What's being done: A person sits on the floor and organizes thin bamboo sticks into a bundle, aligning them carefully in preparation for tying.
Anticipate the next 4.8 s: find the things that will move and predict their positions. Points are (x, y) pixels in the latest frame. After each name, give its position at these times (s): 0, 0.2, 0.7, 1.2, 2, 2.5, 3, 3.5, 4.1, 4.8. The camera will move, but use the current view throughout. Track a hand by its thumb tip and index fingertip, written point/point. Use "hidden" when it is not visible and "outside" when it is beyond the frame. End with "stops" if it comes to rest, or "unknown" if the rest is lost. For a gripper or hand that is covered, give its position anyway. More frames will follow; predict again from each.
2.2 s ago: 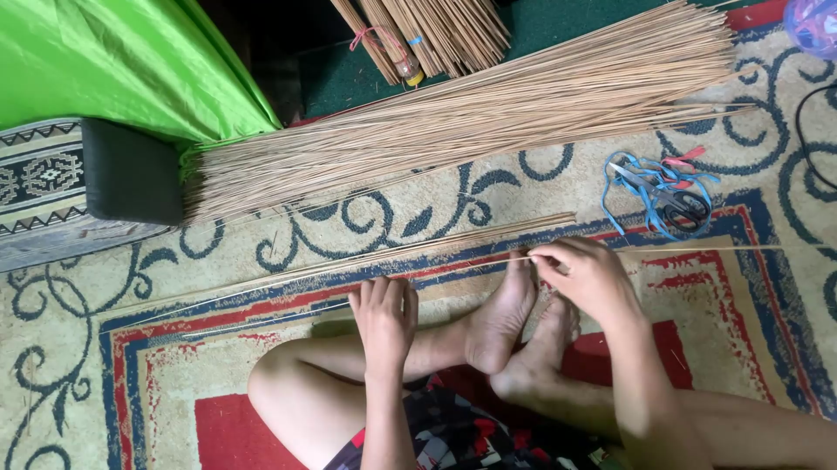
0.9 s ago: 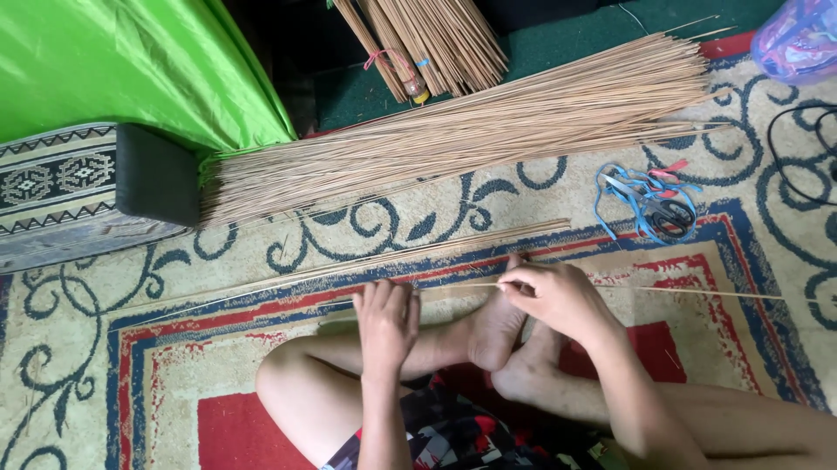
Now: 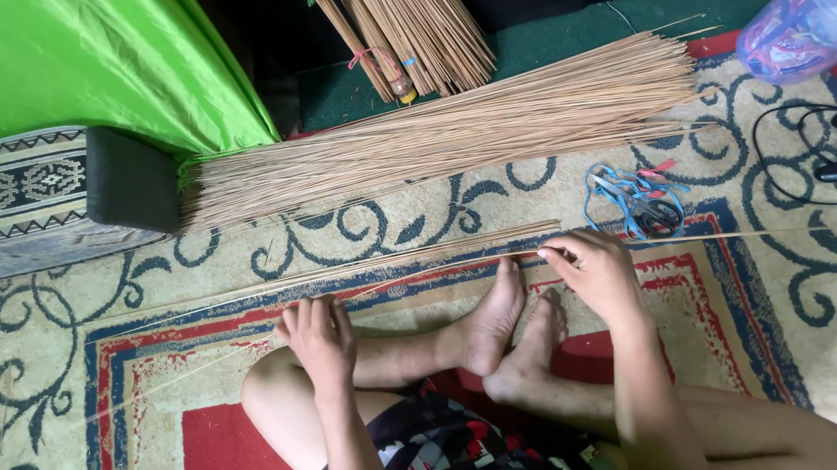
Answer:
single thin bamboo stick: (438, 268) (439, 284) (366, 284) (358, 293) (478, 248) (494, 243) (464, 258) (416, 270) (368, 291) (396, 290)
left hand: (334, 298)/(337, 301) (398, 293)/(399, 299) (338, 296)/(337, 301) (392, 280)/(378, 288) (393, 284)/(392, 291) (365, 285)/(358, 290) (348, 290)/(344, 296) (363, 285)/(362, 292) (379, 287)/(370, 296) (419, 289)/(407, 295)
right hand: (546, 254)/(546, 244) (508, 271)/(507, 265) (563, 244)/(559, 239) (538, 246)/(532, 242) (562, 240)/(562, 239) (549, 246)/(547, 243) (542, 256)/(541, 255) (534, 252)/(535, 252) (553, 245)/(561, 241) (524, 260)/(533, 258)

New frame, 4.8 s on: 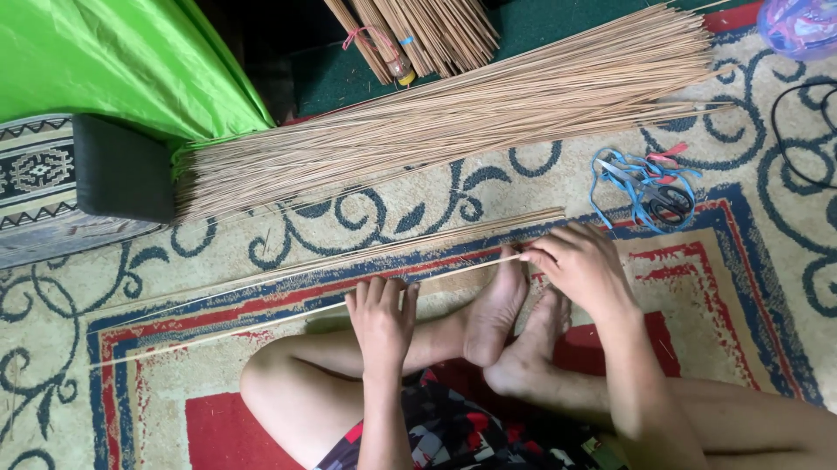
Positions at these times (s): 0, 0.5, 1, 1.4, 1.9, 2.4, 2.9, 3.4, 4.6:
single thin bamboo stick: (392, 285) (405, 269) (373, 280) (351, 280) hidden hidden hidden hidden hidden
small bundle of thin bamboo sticks: (340, 258) (340, 258) (340, 258) (340, 258) (345, 257) (341, 257) (341, 271) (346, 261) (353, 270)
left hand: (416, 283)/(404, 290) (368, 286)/(362, 294) (358, 288)/(355, 290) (390, 269)/(389, 274) (375, 261)/(374, 264) (385, 255)/(383, 255) (396, 272)/(385, 263) (385, 264)/(381, 267) (385, 271)/(377, 269)
right hand: (526, 254)/(536, 251) (565, 236)/(573, 234) (543, 241)/(543, 239) (482, 252)/(475, 248) (530, 226)/(522, 223) (533, 228)/(528, 223) (531, 239)/(531, 229) (532, 230)/(541, 228) (576, 205)/(564, 190)

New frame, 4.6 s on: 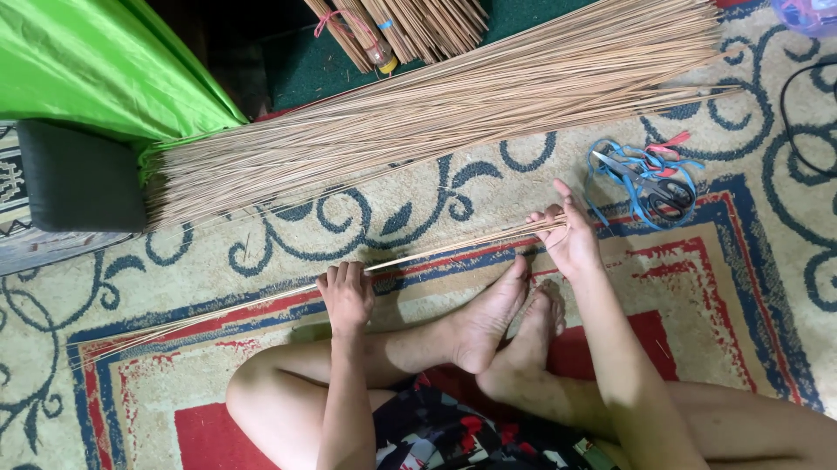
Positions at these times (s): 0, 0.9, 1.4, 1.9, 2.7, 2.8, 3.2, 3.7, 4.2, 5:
small bundle of thin bamboo sticks: (333, 281) (331, 283) (331, 285) (332, 282) (328, 283) (327, 283) (328, 286) (324, 291) (324, 288) (317, 289)
left hand: (371, 271)/(363, 269) (377, 273)/(368, 268) (375, 273)/(365, 278) (369, 272)/(364, 271) (374, 273)/(368, 273) (374, 272)/(368, 274) (400, 283)/(384, 269) (379, 280)/(374, 281) (364, 274)/(360, 273) (360, 273)/(356, 271)
right hand: (570, 199)/(557, 181) (566, 208)/(569, 180) (576, 200)/(526, 222) (607, 195)/(554, 202) (549, 204)/(542, 194) (552, 204)/(549, 190) (586, 198)/(588, 193) (553, 202)/(523, 213) (606, 195)/(555, 184) (558, 210)/(531, 250)

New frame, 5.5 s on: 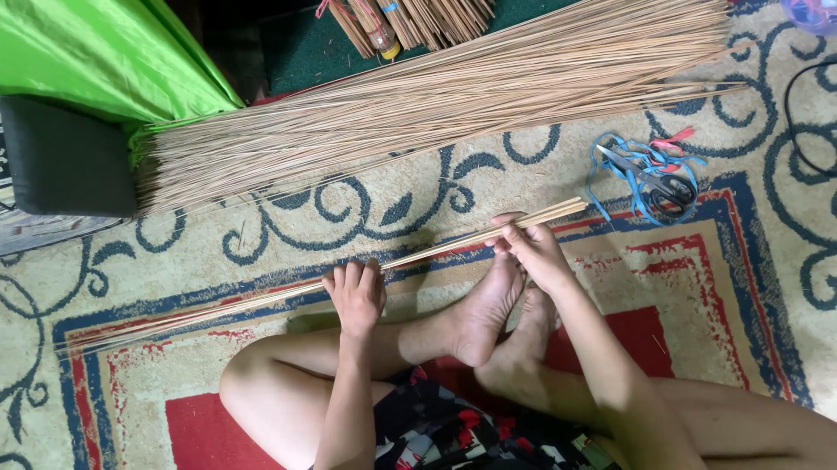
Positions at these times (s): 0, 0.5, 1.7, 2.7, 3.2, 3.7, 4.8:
small bundle of thin bamboo sticks: (330, 281) (337, 279) (329, 285) (325, 286) (322, 274) (318, 262) (362, 257)
left hand: (380, 266)/(375, 260) (386, 265)/(385, 261) (380, 268)/(374, 261) (385, 274)/(380, 267) (378, 260)/(375, 260) (396, 242)/(390, 246) (424, 247)/(412, 225)
right hand: (507, 227)/(494, 220) (488, 238)/(476, 234) (524, 219)/(502, 203) (573, 198)/(530, 212) (512, 230)/(515, 226) (515, 221)/(514, 213) (552, 200)/(543, 201)

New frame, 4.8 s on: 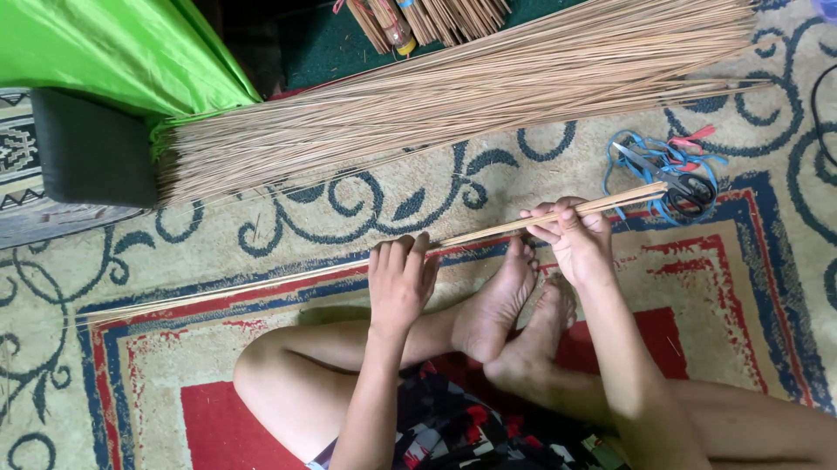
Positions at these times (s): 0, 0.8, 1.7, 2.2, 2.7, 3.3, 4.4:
small bundle of thin bamboo sticks: (377, 260) (376, 257) (340, 259) (334, 257) (333, 259) (334, 261) (322, 261)
left hand: (439, 252)/(427, 230) (402, 265)/(421, 263) (404, 245)/(389, 254) (404, 247)/(393, 244) (401, 250)/(392, 250) (401, 252)/(394, 249) (393, 174)/(387, 171)
right hand: (570, 208)/(560, 209) (574, 205)/(565, 206) (533, 216)/(533, 208) (533, 221)/(530, 210) (559, 219)/(551, 208) (555, 223)/(550, 209) (494, 165)/(485, 133)

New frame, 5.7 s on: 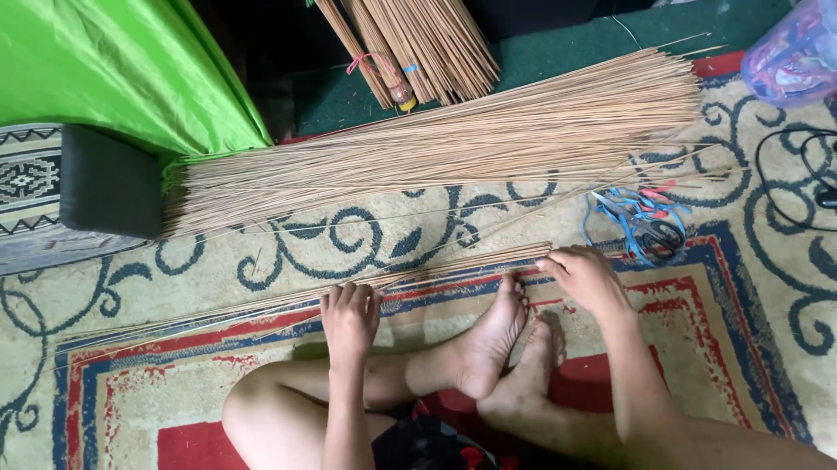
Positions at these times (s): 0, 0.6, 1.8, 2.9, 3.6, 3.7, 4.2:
single thin bamboo stick: (333, 311) (349, 328) (340, 316) stops
single thin bamboo stick: (458, 208) (458, 208) (454, 210) (460, 146) hidden hidden hidden
left hand: (379, 290)/(370, 295) (403, 306)/(397, 309) (395, 244)/(388, 231) (366, 175)/(360, 183) (390, 212)/(377, 205) (390, 212)/(376, 201) (406, 288)/(394, 282)
right hand: (542, 262)/(549, 272) (510, 275)/(517, 271) (500, 226)/(495, 207) (514, 153)/(514, 138) (518, 181)/(525, 176) (514, 183)/(520, 180) (530, 221)/(521, 203)

